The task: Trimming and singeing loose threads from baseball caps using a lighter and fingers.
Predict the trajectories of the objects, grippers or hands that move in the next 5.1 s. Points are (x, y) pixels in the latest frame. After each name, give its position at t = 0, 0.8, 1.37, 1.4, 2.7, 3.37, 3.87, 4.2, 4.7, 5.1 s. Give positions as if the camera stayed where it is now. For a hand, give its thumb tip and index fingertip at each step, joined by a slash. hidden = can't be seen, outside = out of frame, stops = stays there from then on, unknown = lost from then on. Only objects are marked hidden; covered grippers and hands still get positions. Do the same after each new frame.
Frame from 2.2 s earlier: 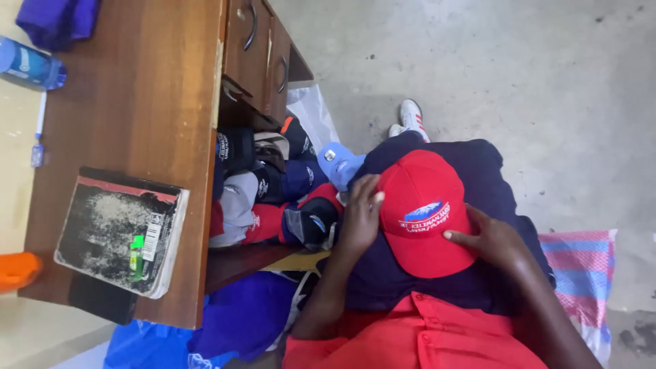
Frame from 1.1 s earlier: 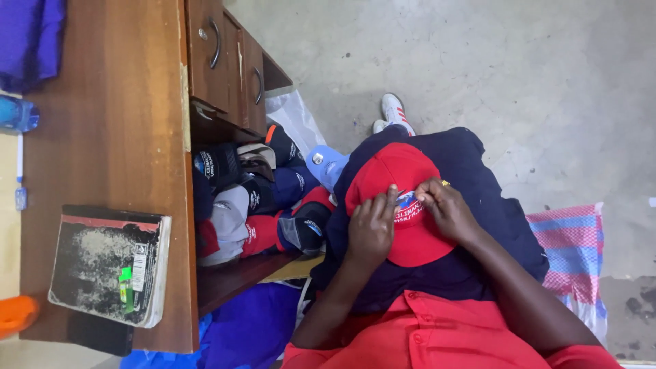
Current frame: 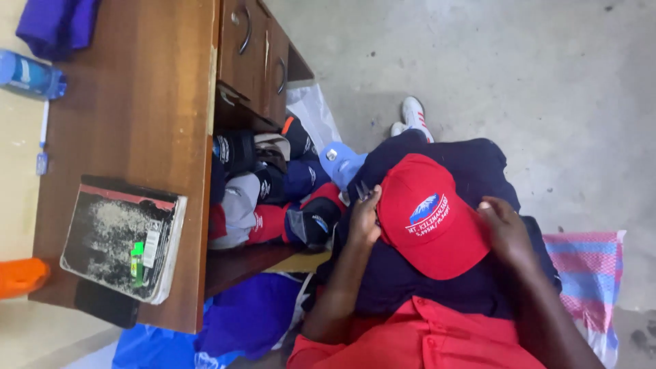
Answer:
red Kilimanjaro baseball cap: (428, 215) (363, 196) (433, 211) (433, 211) (442, 205) (433, 205) stops
purple thread snips: (363, 193) (346, 210) (332, 225) (327, 226) (399, 251) (399, 239) (396, 239) (398, 237) stops
left hand: (378, 186)/(380, 192) (291, 209)/(304, 189) (346, 210)/(350, 207) (344, 207)/(348, 207) (408, 256)/(393, 233) (403, 246)/(393, 225) (401, 245)/(392, 224) (407, 241)/(396, 224) (406, 241)/(403, 230) (406, 243)/(401, 232)
right hand: (481, 207)/(481, 203) (442, 228)/(434, 242) (473, 235)/(457, 238) (475, 236)/(458, 238) (518, 237)/(488, 208) (508, 239)/(482, 211) (514, 243)/(484, 211) (518, 242)/(485, 210) (523, 233)/(481, 199) (523, 237)/(484, 203)

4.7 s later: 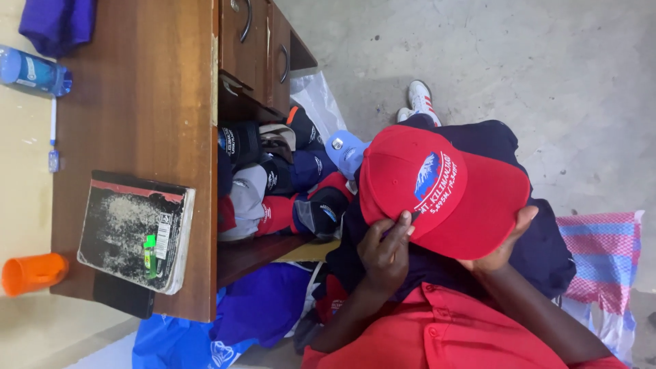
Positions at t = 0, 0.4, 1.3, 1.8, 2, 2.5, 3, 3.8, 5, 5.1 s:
red Kilimanjaro baseball cap: (443, 191) (442, 193) (449, 192) (430, 201) (423, 214) (417, 215) stops
purple thread snips: (410, 220) (409, 223) (417, 222) (406, 245) (395, 244) stops
left hand: (413, 226)/(410, 215) (413, 228)/(408, 217) (416, 227)/(415, 216) (404, 252)/(408, 231) (402, 253)/(404, 238) (405, 250)/(410, 236) (409, 250)/(414, 234) (401, 252)/(414, 240) (406, 252)/(409, 238) (401, 249)/(411, 237)
right hand: (535, 217)/(492, 183) (535, 221)/(495, 187) (520, 214)/(478, 188) (510, 213)/(471, 192) (485, 199)/(446, 185) (467, 186)/(431, 191) (473, 184)/(442, 191) (478, 183)/(444, 183) (474, 203)/(443, 207) (473, 195)/(433, 202)

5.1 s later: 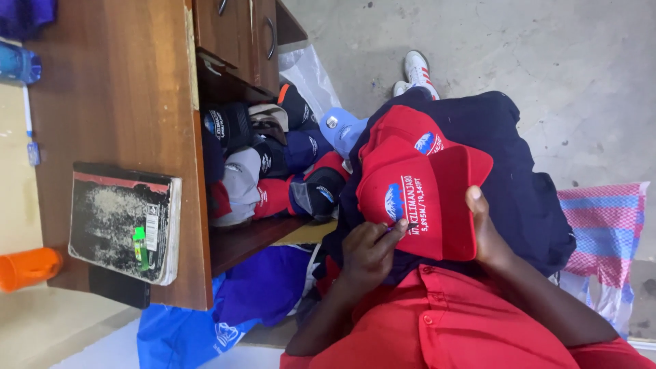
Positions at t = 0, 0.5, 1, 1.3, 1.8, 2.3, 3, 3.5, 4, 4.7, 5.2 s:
purple thread snips: (395, 229) (395, 228) (407, 238) (407, 236) (401, 239) (412, 237) (407, 237) (412, 240) (405, 238) stops
left hand: (398, 235)/(407, 223) (398, 235)/(409, 223) (414, 249)/(416, 230) (412, 248)/(416, 231) (403, 245)/(408, 229) (406, 242)/(415, 230) (408, 245)/(412, 231) (410, 250)/(412, 228) (402, 251)/(404, 231) (406, 249)/(409, 231) (408, 248)/(412, 230)
right hand: (472, 177)/(430, 184) (472, 177)/(431, 186) (467, 188)/(431, 189) (465, 183)/(427, 187) (461, 185)/(427, 191) (465, 187)/(433, 193) (434, 229)/(447, 197) (468, 198)/(431, 198) (476, 200)/(432, 191) (475, 211)/(433, 211) (470, 214)/(433, 212)

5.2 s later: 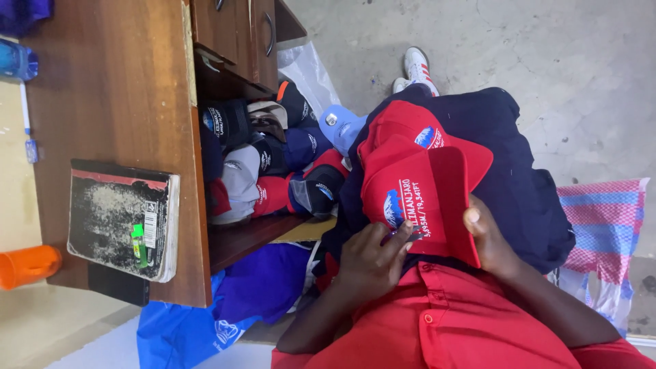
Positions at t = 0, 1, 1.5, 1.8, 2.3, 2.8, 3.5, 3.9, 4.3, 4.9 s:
left hand: (407, 244)/(412, 225) (394, 243)/(411, 227) (401, 242)/(409, 226) (392, 240)/(413, 224) (406, 240)/(411, 223) (407, 241)/(411, 223) (405, 242)/(414, 228) (406, 241)/(411, 226) stops
right hand: (469, 209)/(432, 208) (475, 218)/(434, 191) (476, 218)/(434, 195) (485, 213)/(444, 208) (478, 212)/(432, 205) (473, 224)/(439, 199) (478, 216)/(444, 213) (476, 234)/(439, 200) (476, 234)/(437, 203) (475, 231)/(441, 210)

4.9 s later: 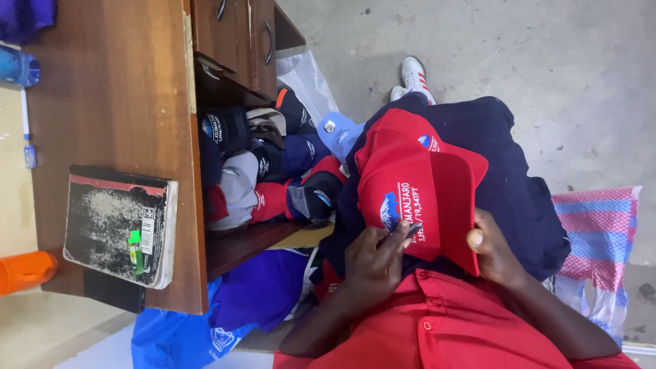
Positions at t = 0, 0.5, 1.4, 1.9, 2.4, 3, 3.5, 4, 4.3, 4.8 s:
right hand: (472, 236)/(439, 216) (473, 234)/(441, 210) (467, 235)/(439, 225) (474, 245)/(446, 215) (475, 255)/(444, 220) (479, 242)/(450, 215) (473, 246)/(435, 197) (478, 232)/(451, 197) (479, 232)/(455, 200) (474, 235)/(449, 206)

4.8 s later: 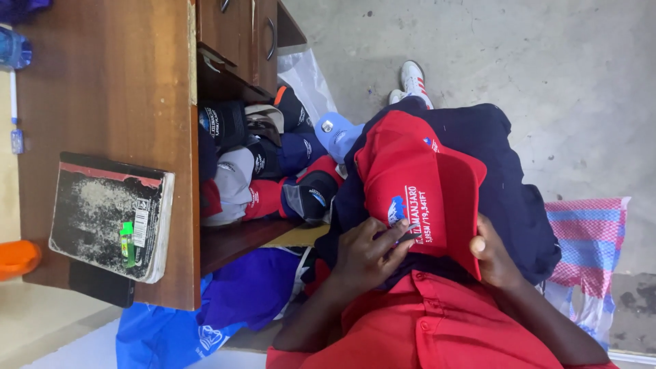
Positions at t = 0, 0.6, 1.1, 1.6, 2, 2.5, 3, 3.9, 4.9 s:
right hand: (472, 235)/(446, 207) (463, 244)/(439, 212) (467, 233)/(444, 204) (466, 237)/(443, 212) (472, 263)/(440, 222) (472, 258)/(438, 219) (470, 259)/(435, 215) (472, 265)/(437, 217) (471, 251)/(441, 201)

